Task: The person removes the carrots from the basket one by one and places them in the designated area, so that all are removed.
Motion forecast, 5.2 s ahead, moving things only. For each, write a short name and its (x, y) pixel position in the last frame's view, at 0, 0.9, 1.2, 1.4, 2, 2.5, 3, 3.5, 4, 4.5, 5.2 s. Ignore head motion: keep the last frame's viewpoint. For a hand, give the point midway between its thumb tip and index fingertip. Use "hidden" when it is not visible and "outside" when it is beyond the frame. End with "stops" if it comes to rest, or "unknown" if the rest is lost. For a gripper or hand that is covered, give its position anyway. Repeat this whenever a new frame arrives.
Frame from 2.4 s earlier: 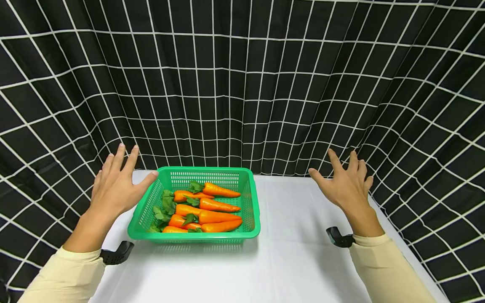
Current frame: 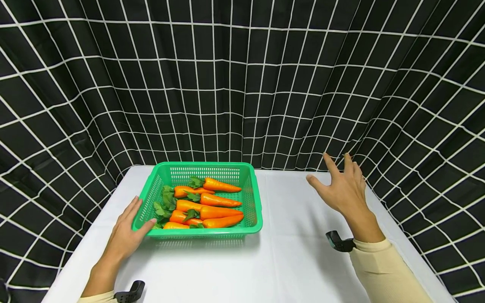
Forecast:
right hand: (323, 164) (316, 155) (305, 151) (293, 148) (255, 149) (238, 151) (224, 154) (216, 160) (215, 173) (215, 186) (215, 190)

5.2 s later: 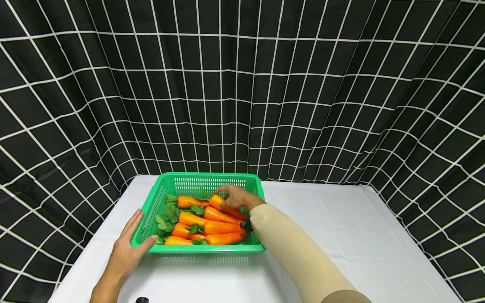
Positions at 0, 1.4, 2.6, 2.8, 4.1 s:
orange carrot with green leaves: (225, 206) (222, 177) (261, 169) (268, 168) (284, 173)
right hand: (220, 201) (224, 164) (268, 157) (275, 156) (291, 159)

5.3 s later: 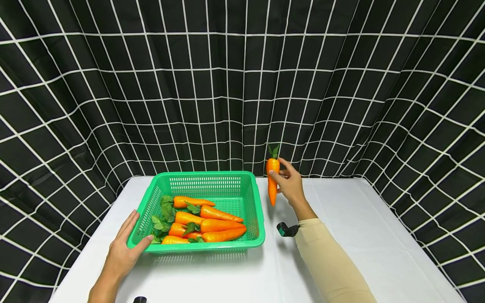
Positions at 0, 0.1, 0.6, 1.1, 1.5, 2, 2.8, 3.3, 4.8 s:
orange carrot with green leaves: (273, 178) (274, 179) (275, 184) (275, 188) (275, 192) (275, 196) stops
right hand: (279, 165) (279, 165) (280, 172) (281, 176) (280, 181) (279, 185) (280, 186) (290, 181) (293, 161)

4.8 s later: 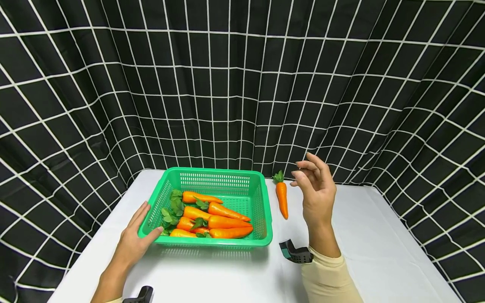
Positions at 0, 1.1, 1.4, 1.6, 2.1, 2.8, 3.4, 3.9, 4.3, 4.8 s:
right hand: (307, 163) (245, 151) (237, 154) (231, 155) (218, 167) (207, 191) (210, 201) (214, 207) (218, 208) (221, 210)

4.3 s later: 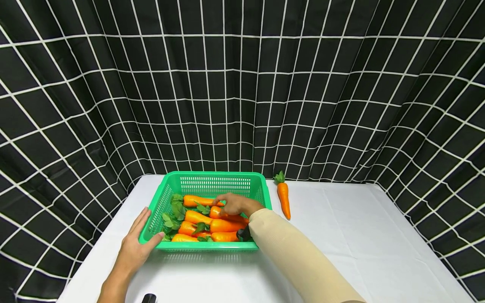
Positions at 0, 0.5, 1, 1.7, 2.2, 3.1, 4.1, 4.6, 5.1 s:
orange carrot with green leaves: (226, 215) (226, 217) (225, 213) (220, 204) (216, 192) (221, 189) (247, 196) (264, 192) (281, 185)
right hand: (219, 211) (222, 214) (221, 208) (215, 195) (214, 180) (223, 174) (252, 177) (268, 173) (286, 167)

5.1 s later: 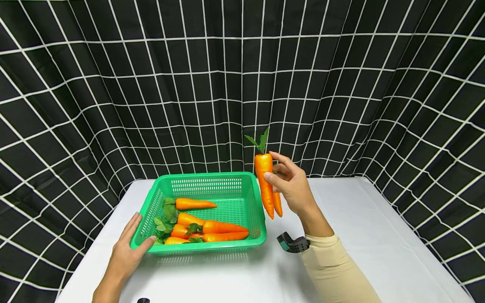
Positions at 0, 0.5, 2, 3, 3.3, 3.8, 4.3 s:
orange carrot with green leaves: (266, 182) (278, 178) (296, 179) (299, 186) (297, 191) (296, 196) (295, 196)
right hand: (272, 164) (285, 162) (302, 165) (304, 175) (303, 179) (300, 186) (300, 186)

